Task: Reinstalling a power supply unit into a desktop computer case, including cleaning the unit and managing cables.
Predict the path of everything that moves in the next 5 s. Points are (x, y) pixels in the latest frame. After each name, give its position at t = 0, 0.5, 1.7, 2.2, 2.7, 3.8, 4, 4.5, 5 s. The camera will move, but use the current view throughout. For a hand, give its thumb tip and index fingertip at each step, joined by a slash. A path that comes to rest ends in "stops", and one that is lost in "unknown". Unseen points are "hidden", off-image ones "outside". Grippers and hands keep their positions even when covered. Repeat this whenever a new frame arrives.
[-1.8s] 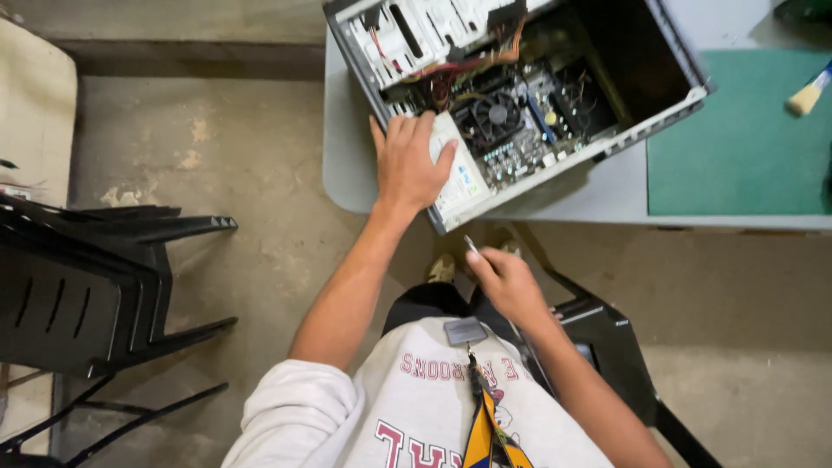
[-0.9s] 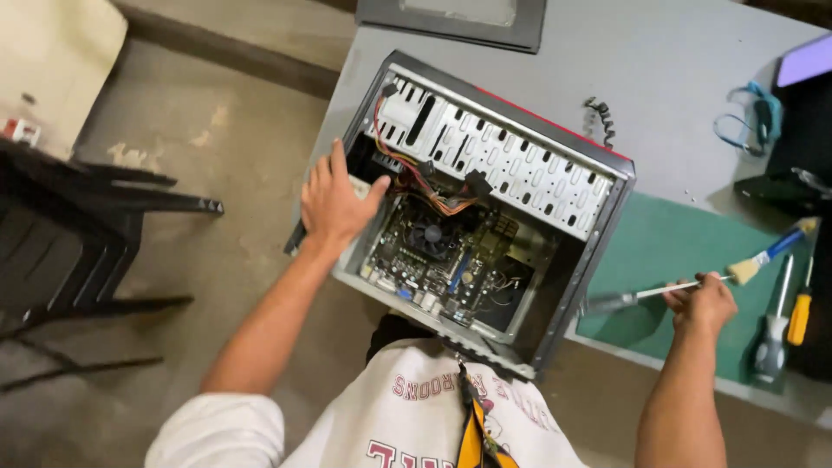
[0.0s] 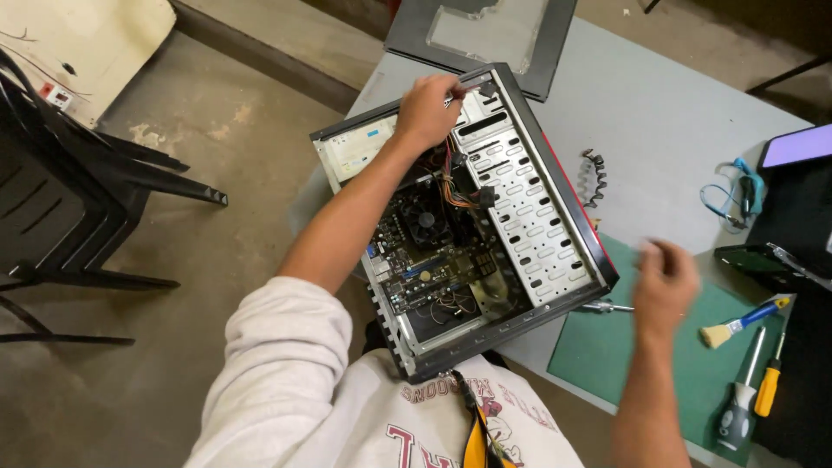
multicolored power cable bundle: (451, 169) (437, 155) (465, 160) (472, 175) (483, 192) (480, 200) (483, 209) (487, 225) (484, 212)
left hand: (459, 104)/(465, 101) (431, 154)/(431, 146) (460, 140)/(461, 141) (454, 152)/(456, 156) (454, 159)/(455, 163) (459, 203)/(467, 207) (463, 207)/(475, 209) (477, 215)/(477, 219) (476, 200)/(476, 208)
right hand: (648, 250)/(647, 246) (445, 212)/(447, 179) (480, 231)/(479, 232) (488, 220)/(494, 235) (503, 245)/(503, 241) (460, 243)/(470, 239) (470, 248)/(474, 248) (502, 264)/(489, 260) (499, 251)/(485, 247)

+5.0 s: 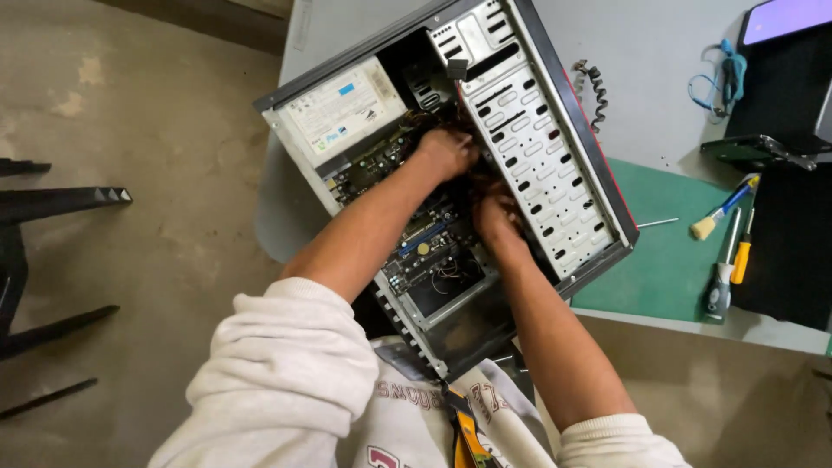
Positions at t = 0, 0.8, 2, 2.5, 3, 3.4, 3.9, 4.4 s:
open desktop computer case: (450, 182) (450, 182) (486, 191) (481, 181) (481, 181) (481, 181) (476, 176) (477, 186)
multicolored power cable bundle: (482, 162) (493, 158) (468, 115) stops
yellow and black power cable: hidden hidden (436, 181) (416, 134) (405, 144) (390, 149) (412, 118) (412, 128)
left hand: (470, 150)/(468, 156) (483, 149)/(487, 146) (360, 173)/(339, 155) (373, 172)/(379, 158) (393, 198)/(380, 190) (361, 193)/(340, 170) (342, 185)/(289, 167) (340, 189)/(295, 168)
right hand: (511, 206)/(489, 201) (511, 209)/(516, 209) (433, 233)/(439, 226) (391, 181)/(391, 174) (390, 169)/(389, 162) (376, 178)/(369, 166) (364, 170)/(377, 167) (374, 179)/(370, 170)

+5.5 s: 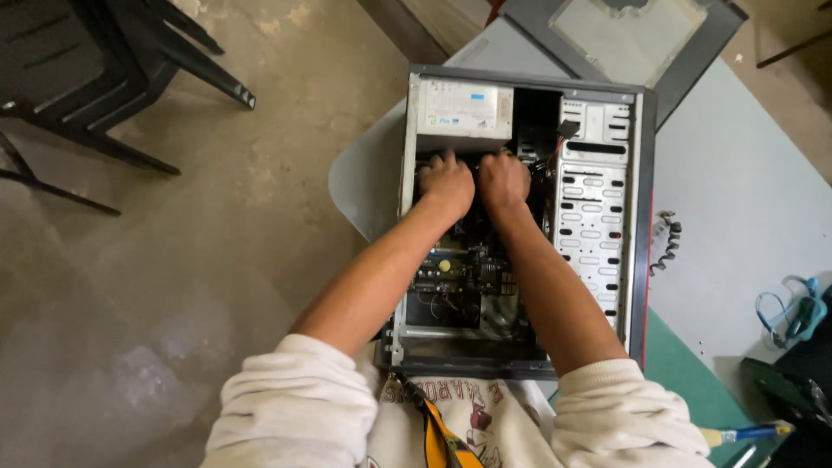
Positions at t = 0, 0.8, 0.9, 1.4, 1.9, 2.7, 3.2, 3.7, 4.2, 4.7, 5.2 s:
yellow and black power cable: (478, 159) (495, 154) (496, 156) (496, 157) (499, 158) (505, 158) (493, 164) (500, 164) hidden hidden hidden
left hand: (459, 178)/(455, 167) (461, 173)/(460, 167) (464, 176)/(466, 176) (468, 182)/(475, 165) (464, 183)/(473, 168) (474, 166)/(468, 178) (466, 183)/(460, 179) (464, 170)/(457, 178) (470, 166)/(467, 178) (471, 169)/(466, 178) (448, 178)/(449, 182)
right hand: (489, 169)/(489, 172) (510, 169)/(500, 149) (503, 164)/(497, 142) (507, 190)/(498, 184) (508, 185)/(502, 178) (498, 187)/(503, 180) (482, 179)/(480, 173) (511, 166)/(509, 163) (511, 147)/(516, 145) (505, 151)/(505, 132) (499, 160)/(512, 164)

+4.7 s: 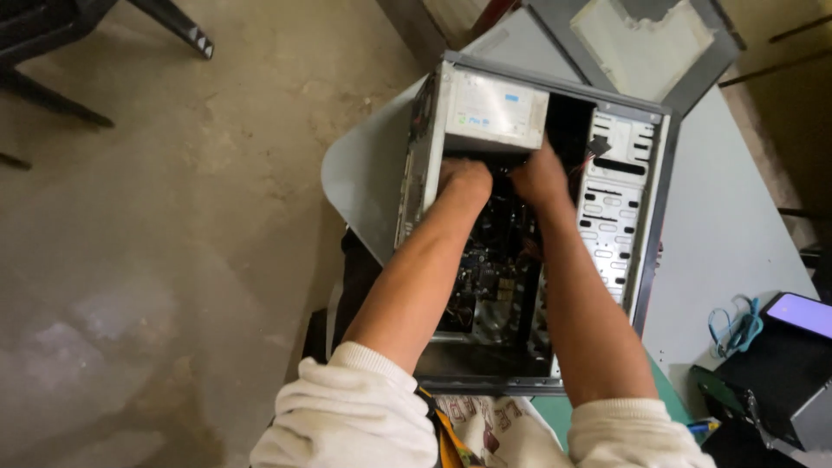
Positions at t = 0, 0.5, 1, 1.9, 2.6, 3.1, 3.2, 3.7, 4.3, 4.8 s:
yellow and black power cable: hidden hidden hidden hidden hidden hidden hidden (498, 170) (473, 157) (468, 163)
left hand: (468, 170)/(460, 179) (448, 180)/(447, 183) (457, 174)/(456, 181) (431, 173)/(429, 181) (454, 163)/(451, 173) (442, 169)/(435, 170) (437, 178)/(429, 180) (436, 180)/(430, 175) (420, 175)/(414, 178) (456, 205)/(457, 179)
right hand: (515, 160)/(516, 138) (494, 162)/(507, 167) (503, 164)/(512, 165) (489, 155)/(503, 145) (483, 164)/(499, 147) (486, 170)/(503, 157) (482, 182)/(501, 165) (582, 263)/(588, 242) (564, 298)/(573, 278) (576, 293)/(578, 281)

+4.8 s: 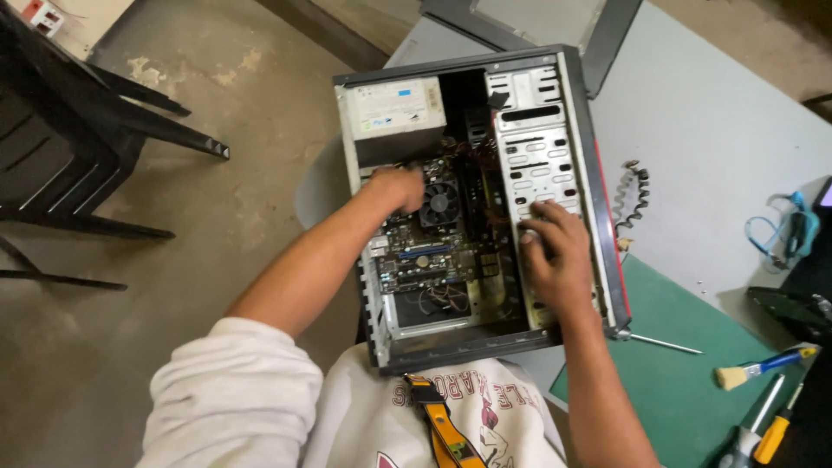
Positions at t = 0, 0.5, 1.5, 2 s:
multicolored power cable bundle: (485, 162) (485, 162) (484, 197) (490, 206)
left hand: (414, 197)/(413, 176) (402, 91)/(374, 48) (461, 188)/(464, 183) (468, 180)/(460, 187)
right hand: (525, 237)/(521, 226) (561, 223)/(551, 219) (507, 217)/(514, 233) (524, 203)/(527, 210)

